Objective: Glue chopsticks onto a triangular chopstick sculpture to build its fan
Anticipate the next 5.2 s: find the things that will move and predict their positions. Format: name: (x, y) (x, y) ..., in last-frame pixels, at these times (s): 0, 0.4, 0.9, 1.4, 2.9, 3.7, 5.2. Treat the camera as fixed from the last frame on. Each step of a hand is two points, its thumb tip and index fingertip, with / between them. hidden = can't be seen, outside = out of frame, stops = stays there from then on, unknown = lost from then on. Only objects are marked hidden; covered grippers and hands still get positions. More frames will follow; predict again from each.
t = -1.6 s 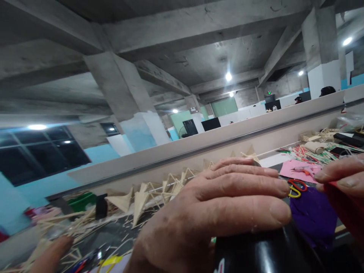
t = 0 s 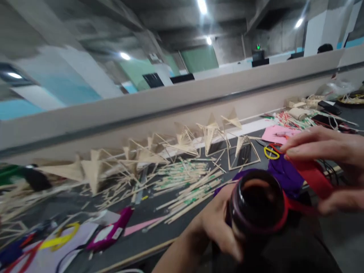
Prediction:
dark water bottle with red lid: hidden (265, 198) (267, 205) (272, 213) (274, 207) (262, 139) (245, 116)

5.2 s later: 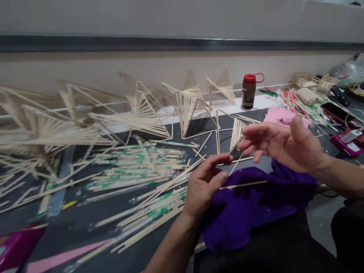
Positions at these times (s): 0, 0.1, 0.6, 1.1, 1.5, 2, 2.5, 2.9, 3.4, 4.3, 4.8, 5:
single wooden chopstick: (243, 184) (243, 184) (239, 187) (247, 182) (256, 167) (243, 115) (235, 121) (232, 129) (234, 133) stops
left hand: (229, 172)/(229, 158) (238, 189)/(236, 155) (205, 179)/(204, 188) (237, 192)/(239, 183) (239, 183)/(247, 181) (219, 152)/(221, 153) (219, 147)/(218, 144) (226, 152)/(226, 148) (228, 157)/(228, 151) (232, 155)/(232, 154) stops
right hand: (294, 110)/(234, 134) (275, 138)/(225, 154) (263, 187)/(260, 186) (264, 179)/(264, 179) (271, 159)/(268, 157) (256, 80)/(260, 80) (236, 95)/(239, 95) (229, 106)/(233, 104) (229, 113)/(232, 111) (228, 115)/(232, 113) stops

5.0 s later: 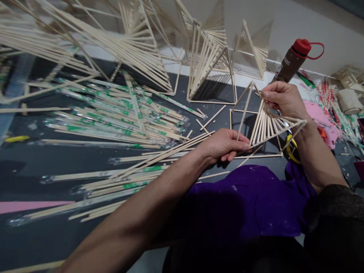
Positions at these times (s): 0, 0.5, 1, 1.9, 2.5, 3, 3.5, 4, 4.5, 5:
single wooden chopstick: (257, 120) (257, 120) (254, 123) (253, 126) (253, 125) (253, 125) (253, 124) (253, 124) (250, 125) (245, 123)
left hand: (251, 148)/(248, 147) (250, 147)/(247, 149) (249, 149)/(244, 150) (250, 151)/(245, 148) (250, 150)/(245, 149) (250, 150)/(246, 148) (250, 150)/(244, 149) (251, 149)/(242, 148) (243, 149)/(236, 146) (234, 135)/(231, 127)
right hand: (260, 94)/(265, 93) (264, 94)/(262, 94) (261, 97)/(259, 99) (260, 98)/(259, 100) (259, 98)/(260, 100) (258, 98)/(258, 101) (258, 98)/(258, 101) (258, 99)/(258, 102) (261, 102)/(261, 103) (261, 103)/(261, 104)

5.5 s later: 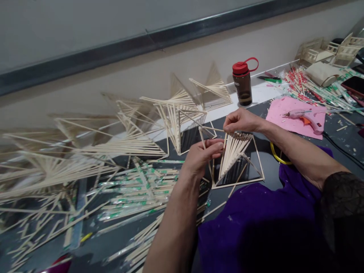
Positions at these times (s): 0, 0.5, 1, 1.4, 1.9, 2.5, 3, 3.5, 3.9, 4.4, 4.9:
pink hot glue gun: (304, 117) (304, 117) (304, 117) (304, 117) (306, 108) (298, 87) (288, 95) (283, 84) (253, 108) (252, 113) (252, 120)
right hand: (226, 131)/(226, 133) (226, 132)/(226, 133) (225, 115)/(229, 121) (304, 99)/(302, 104) (316, 116)/(319, 119) (312, 109)/(302, 97) (308, 113)/(298, 102) (283, 109)/(282, 106) (258, 124)/(256, 120) (256, 122)/(254, 122) (253, 127)/(253, 130)

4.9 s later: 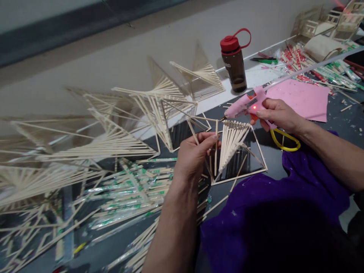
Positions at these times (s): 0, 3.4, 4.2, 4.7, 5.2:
pink hot glue gun: (249, 105) hidden (221, 37) (219, 27) (248, 91)

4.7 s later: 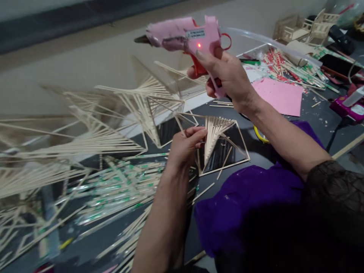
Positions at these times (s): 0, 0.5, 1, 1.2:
pink hot glue gun: (191, 39) (223, 90) (231, 95) (230, 97)
right hand: (193, 48)/(192, 60) (223, 93)/(226, 100) (230, 103)/(233, 108) (229, 106)/(234, 111)

